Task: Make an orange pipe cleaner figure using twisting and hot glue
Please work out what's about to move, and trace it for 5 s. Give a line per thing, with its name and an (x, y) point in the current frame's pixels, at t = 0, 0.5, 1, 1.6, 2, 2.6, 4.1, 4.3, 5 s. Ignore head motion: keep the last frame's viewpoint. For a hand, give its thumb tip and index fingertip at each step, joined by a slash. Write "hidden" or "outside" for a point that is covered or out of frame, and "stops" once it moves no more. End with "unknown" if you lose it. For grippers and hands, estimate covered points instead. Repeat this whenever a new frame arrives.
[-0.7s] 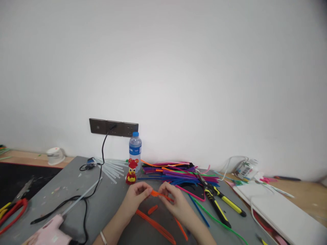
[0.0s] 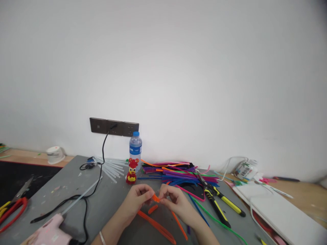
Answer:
small folded orange pipe cleaner: (159, 200) (159, 204) (161, 185) (157, 193) (160, 187) (159, 195) (160, 196) (159, 197) (154, 200)
left hand: (155, 192)/(154, 197) (158, 196)/(156, 203) (154, 197)/(155, 197) (155, 192)/(150, 198) (157, 191)/(153, 199) (163, 212)/(155, 217) (155, 191)/(154, 192) (154, 189)/(153, 191) (153, 188)/(151, 190)
right hand: (159, 199)/(160, 202) (160, 206)/(161, 207) (162, 187)/(163, 189) (158, 191)/(160, 196) (162, 185)/(159, 186) (157, 198)/(157, 201) (157, 195)/(159, 201) (156, 196)/(156, 199) (156, 200)/(151, 199)

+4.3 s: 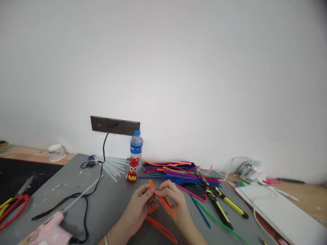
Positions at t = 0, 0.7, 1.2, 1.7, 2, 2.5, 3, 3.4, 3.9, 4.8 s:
small folded orange pipe cleaner: (159, 197) (155, 200) (158, 194) (159, 196) (159, 197) (159, 195) (162, 199) (160, 206) (161, 202) (160, 195)
left hand: (155, 189)/(154, 191) (153, 188)/(151, 189) (153, 188)/(151, 190) (155, 193)/(151, 193) (156, 195)/(156, 196) (158, 192)/(157, 200) (165, 207)/(162, 214) (166, 218)/(162, 225) (164, 210)/(163, 218) (161, 203)/(162, 218)
right hand: (157, 196)/(156, 199) (157, 200)/(152, 199) (158, 194)/(158, 197) (159, 197)/(159, 200) (160, 199)/(159, 202) (160, 193)/(164, 197) (161, 193)/(165, 198) (159, 201)/(163, 206) (158, 199)/(162, 199) (158, 192)/(161, 192)

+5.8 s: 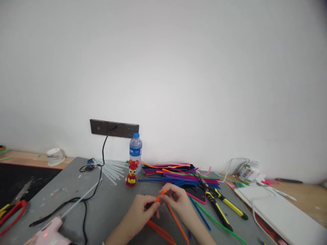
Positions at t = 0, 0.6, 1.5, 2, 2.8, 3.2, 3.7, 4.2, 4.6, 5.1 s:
small folded orange pipe cleaner: (160, 196) (160, 195) (156, 196) (160, 203) (160, 204) (159, 203) (157, 200) (157, 198) stops
left hand: (160, 202)/(161, 218) (158, 193)/(159, 202) (157, 194)/(158, 203) (164, 209)/(162, 217) (163, 211)/(164, 222) (162, 206)/(163, 220) (157, 202)/(158, 215) (158, 199)/(158, 214) (156, 198)/(153, 213) (155, 199)/(151, 211)
right hand: (159, 195)/(161, 198) (160, 194)/(164, 201) (159, 198)/(157, 203) (162, 203)/(164, 204) (160, 203)/(167, 201) (158, 200)/(161, 201) (158, 199)/(158, 200) (158, 194)/(157, 200) (158, 193)/(158, 199) (156, 195)/(158, 200)

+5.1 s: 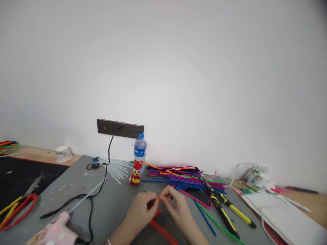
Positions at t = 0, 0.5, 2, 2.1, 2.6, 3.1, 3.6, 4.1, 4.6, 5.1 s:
small folded orange pipe cleaner: (159, 197) (159, 200) (158, 196) (154, 193) (155, 198) (153, 199) hidden hidden hidden hidden
long folded orange pipe cleaner: (164, 231) (164, 231) (164, 231) (164, 231) (156, 219) (165, 202) (175, 185) (162, 194) (168, 203) (169, 193)
long folded orange pipe cleaner: (163, 233) (163, 233) (163, 233) (163, 233) (154, 222) (164, 208) (156, 231) stops
left hand: (159, 200)/(155, 211) (156, 197)/(157, 199) (154, 196)/(156, 196) (152, 194)/(154, 193) (151, 194)/(155, 190) (157, 200)/(161, 201) (156, 197)/(158, 198) (160, 199)/(158, 186) (157, 196)/(155, 196) (160, 207)/(162, 206)
right hand: (161, 195)/(162, 201) (161, 197)/(162, 203) (161, 199)/(164, 205) (160, 207)/(166, 213) (165, 221)/(160, 221) (167, 203)/(166, 205) (169, 190)/(175, 205) (163, 198)/(165, 217) (167, 194)/(161, 197) (182, 183)/(176, 179)

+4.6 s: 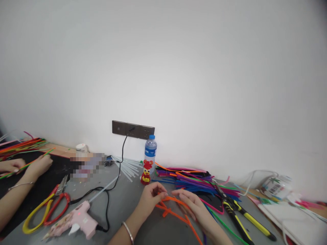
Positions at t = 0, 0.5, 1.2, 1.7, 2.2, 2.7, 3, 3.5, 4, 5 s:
long folded orange pipe cleaner: (179, 202) (180, 192) (179, 191) (177, 189) (176, 182) (180, 190) (180, 187) (187, 194) (186, 192) (192, 201)
left hand: (168, 194)/(166, 195) (171, 206)/(173, 205) (169, 192)/(169, 194) (166, 187)/(164, 188) (165, 187)/(162, 187) (177, 209)/(173, 210) (176, 206)/(174, 207) (172, 197)/(167, 200) (171, 195)/(168, 199) (166, 202)/(167, 200)
right hand: (179, 193)/(172, 196) (193, 184)/(186, 180) (193, 186)/(192, 186) (194, 184)/(193, 189) (188, 192)/(181, 184) (178, 191)/(175, 191) (176, 194)/(174, 195) (176, 194)/(177, 199) (176, 191)/(176, 194) (174, 193)/(178, 192)

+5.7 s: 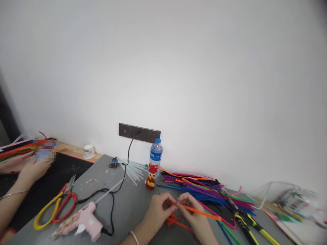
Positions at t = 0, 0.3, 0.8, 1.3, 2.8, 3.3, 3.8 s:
long folded orange pipe cleaner: (198, 212) (194, 203) (191, 203) (194, 204) (194, 201) (190, 200) (192, 200)
left hand: (175, 208)/(176, 206) (174, 207)/(175, 208) (172, 205)/(174, 206) (172, 206)/(176, 207) (173, 202)/(176, 202) (172, 201)/(172, 201) (173, 199)/(171, 200)

